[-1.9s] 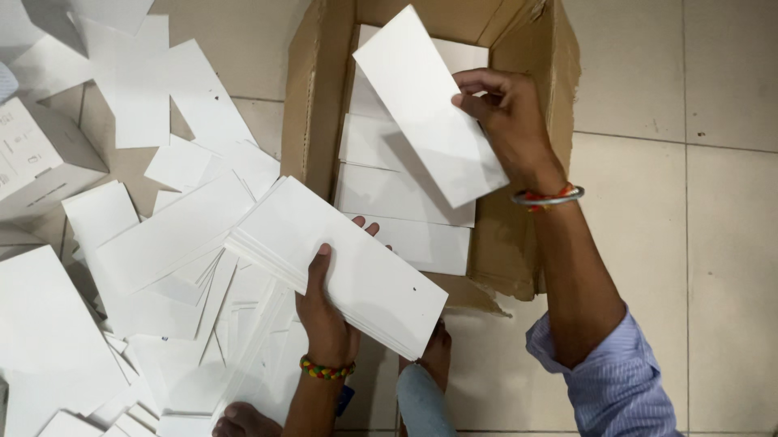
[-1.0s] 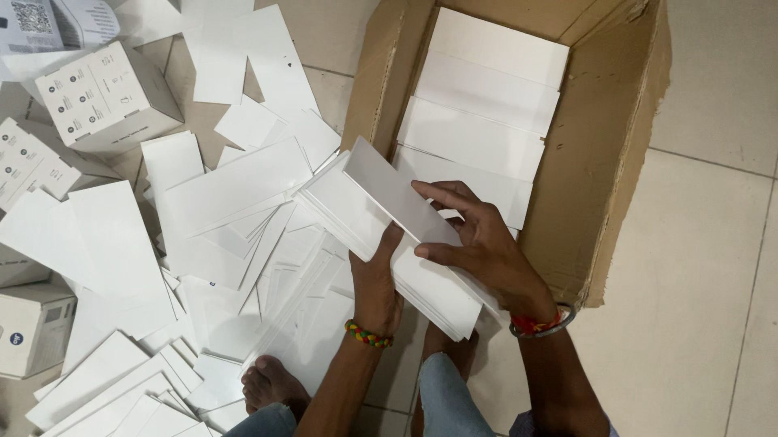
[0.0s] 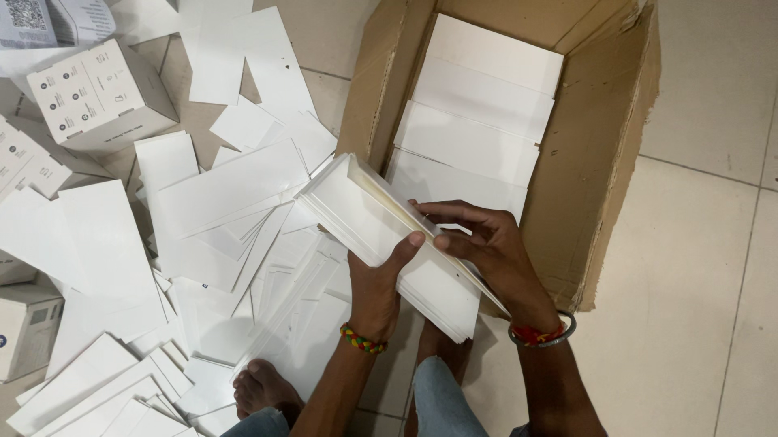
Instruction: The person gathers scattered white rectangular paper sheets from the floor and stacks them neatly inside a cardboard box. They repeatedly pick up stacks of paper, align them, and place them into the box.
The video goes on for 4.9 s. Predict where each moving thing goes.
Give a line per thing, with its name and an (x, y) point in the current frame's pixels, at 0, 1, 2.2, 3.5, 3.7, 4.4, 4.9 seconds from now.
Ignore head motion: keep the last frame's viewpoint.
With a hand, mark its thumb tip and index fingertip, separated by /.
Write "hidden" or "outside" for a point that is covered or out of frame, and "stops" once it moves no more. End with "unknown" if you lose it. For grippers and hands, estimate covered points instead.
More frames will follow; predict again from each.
white paper sheet: (411, 218) (488, 152) hidden hidden hidden hidden hidden
white paper sheet with dark dot: hidden hidden (397, 247) (405, 241) (425, 226) (480, 68) (487, 57)
left hand: (418, 238)/(405, 212) (382, 247)/(385, 235) (395, 227)/(399, 210) (390, 227)/(381, 209) (393, 228)/(376, 210) (389, 229)/(395, 213) (376, 229)/(392, 212)
right hand: (432, 239)/(423, 209) (474, 184)/(518, 133) (497, 174)/(495, 154) (430, 241)/(431, 222) (446, 221)/(449, 195) (473, 109)/(483, 66) (465, 115)/(493, 85)

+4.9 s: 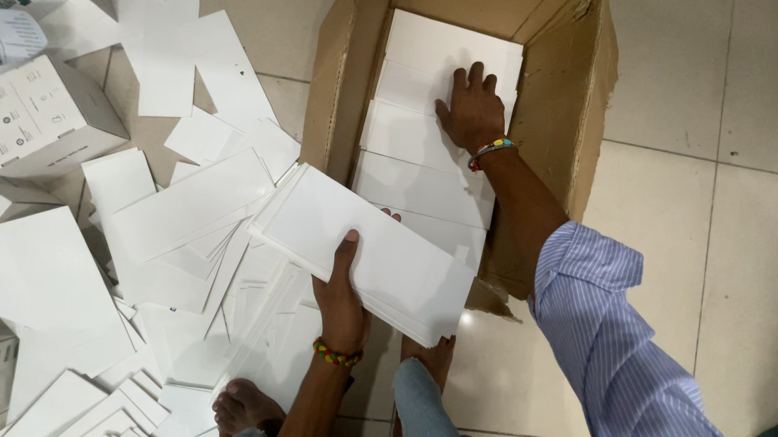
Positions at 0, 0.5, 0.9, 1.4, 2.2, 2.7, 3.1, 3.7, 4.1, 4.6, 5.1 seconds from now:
stack of white paper sheets: (362, 256) (366, 251) (367, 255) (375, 252) (373, 247) (377, 247) stops
white paper sheet with dark dot: (453, 51) (467, 43) (467, 43) (467, 43) (467, 43) hidden hidden hidden hidden hidden hidden
white paper sheet: hidden (375, 247) (410, 227) (458, 90) (455, 87) (455, 87) (455, 87) (455, 87) hidden hidden hidden
white paper sheet: hidden hidden hidden hidden (401, 233) (470, 27) (462, 37) (469, 43) stops
white paper sheet: hidden hidden hidden hidden hidden hidden hidden (403, 221) (455, 64) (454, 92) (458, 90)
white paper sheet: hidden hidden hidden hidden hidden hidden hidden hidden hidden (382, 236) (406, 217)
left hand: (353, 233)/(369, 214) (349, 242)/(350, 225) (368, 231)/(355, 214) (369, 228)/(376, 210) (378, 231)/(364, 214) (379, 226)/(374, 208) (364, 223)/(364, 209) (389, 217)/(371, 200) (387, 216)/(390, 198) (377, 234)/(387, 200) (384, 220)/(370, 202)
right hand: (439, 111)/(465, 78) (440, 85)/(462, 63) (405, 231)/(394, 204) (447, 114)/(449, 83) (426, 222)/(407, 200) (515, 60)/(517, 44) (459, 93)/(467, 61) (420, 221)/(408, 201) (486, 92)/(478, 69) (458, 142)/(458, 104) (427, 223)/(422, 204)

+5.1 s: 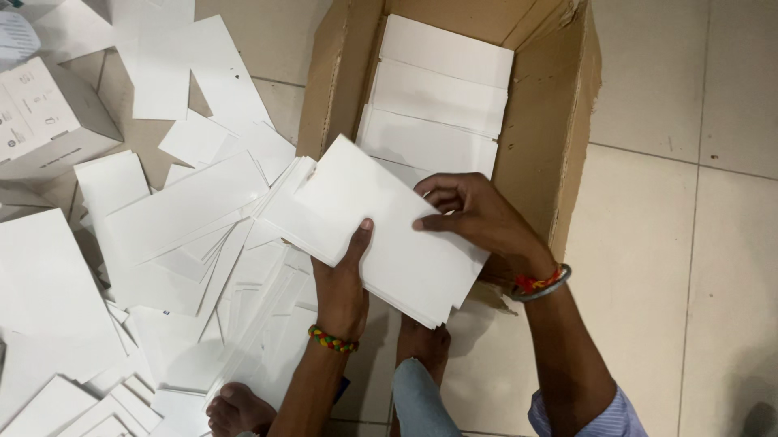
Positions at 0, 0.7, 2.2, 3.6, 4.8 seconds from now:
white paper sheet: (391, 221) (420, 187) hidden hidden hidden
left hand: (369, 224)/(355, 207) (362, 228)/(372, 202) (366, 227)/(370, 213) (368, 221)/(360, 211) (368, 221)/(371, 215)
right hand: (412, 227)/(407, 208) (432, 194)/(431, 159) (431, 205)/(418, 196) (404, 252)/(400, 229) (412, 245)/(403, 226)

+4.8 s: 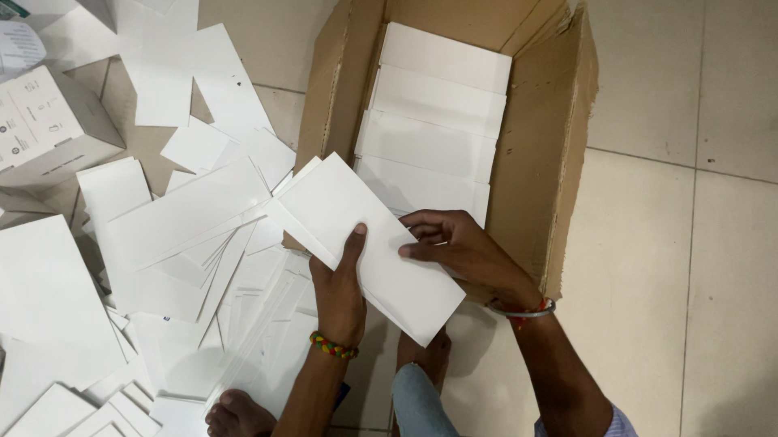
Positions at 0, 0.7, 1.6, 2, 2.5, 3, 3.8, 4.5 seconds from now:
stack of white paper sheets: (368, 249) (362, 255) (436, 109) (434, 137) (426, 145) (423, 148) (420, 153) hidden
left hand: (359, 231)/(365, 225) (360, 231)/(374, 225) (375, 238)/(374, 213) (379, 238)/(381, 215) (372, 241)/(377, 219) (370, 245)/(375, 223) (373, 246)/(378, 227) (171, 275)/(117, 198)
right hand: (404, 254)/(396, 234) (434, 183)/(436, 157) (475, 138)/(479, 107) (436, 141)/(435, 112) (440, 152)/(445, 123) (439, 148)/(449, 111) (447, 137)/(463, 89) (388, 150)/(349, 57)

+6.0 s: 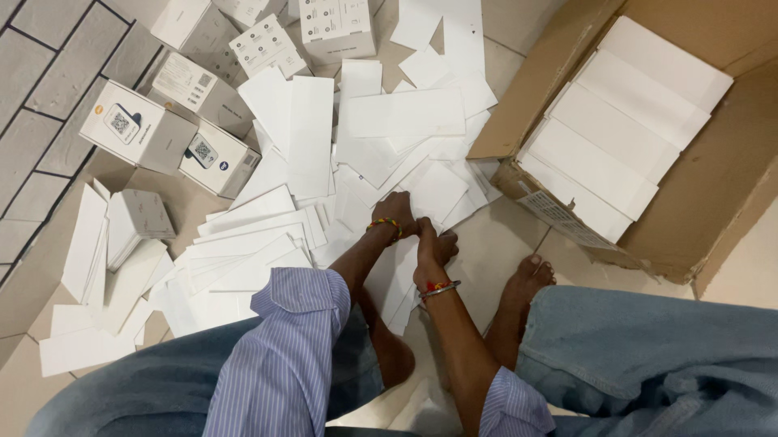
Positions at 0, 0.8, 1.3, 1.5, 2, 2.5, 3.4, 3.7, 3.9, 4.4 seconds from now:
stack of white paper sheets: (432, 200) (409, 134) (420, 89) (433, 97) (430, 116) (424, 131) (445, 148) (451, 152) (460, 152) (461, 157)
left hand: (425, 229)/(405, 206) (396, 191)/(382, 147) (402, 161)/(380, 75) (425, 165)/(397, 83) (432, 173)/(399, 113) (442, 184)/(411, 124) (463, 180)/(419, 92) (468, 179)/(436, 96) (475, 185)/(444, 89) (481, 195)/(464, 134)
right hand: (421, 223)/(444, 235) (393, 186)/(398, 171) (400, 163)/(419, 148) (420, 163)/(438, 158) (430, 177)/(443, 159) (412, 189)/(433, 157) (433, 180)/(462, 149) (440, 175)/(460, 151) (447, 178)/(466, 158) (433, 197)/(494, 143)

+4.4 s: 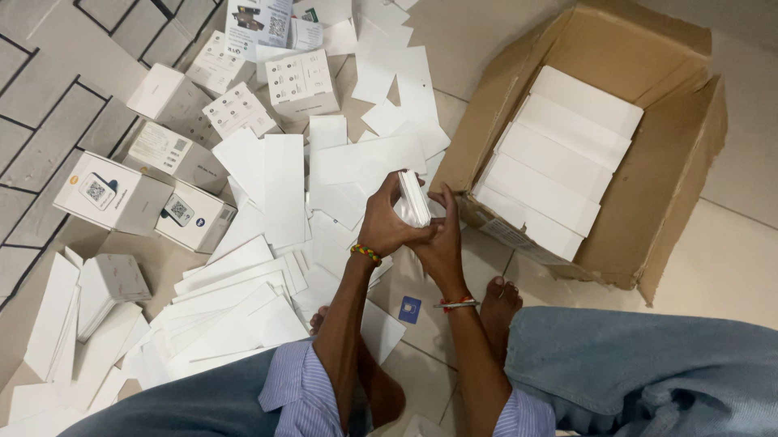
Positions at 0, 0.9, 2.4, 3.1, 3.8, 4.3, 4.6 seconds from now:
stack of white paper sheets: (413, 199) (417, 209) (446, 199) (440, 194) (451, 209) (455, 201) (457, 190)
white paper sheet: hidden hidden (477, 183) (499, 221) (513, 210) (525, 201) (525, 201)
white paper sheet: hidden hidden hidden hidden (465, 205) (520, 154) (525, 184)
left hand: (435, 229)/(415, 180) (435, 249)/(437, 192) (440, 200)/(454, 195) (431, 187)/(457, 178) (451, 202)/(460, 202) (447, 195)/(462, 190) (452, 182)/(473, 173)
right hand: (397, 235)/(443, 184) (403, 261)/(430, 198) (489, 177)/(488, 157) (508, 224)/(512, 206) (482, 215)/(481, 195) (545, 159)/(547, 147) (552, 176)/(548, 169)

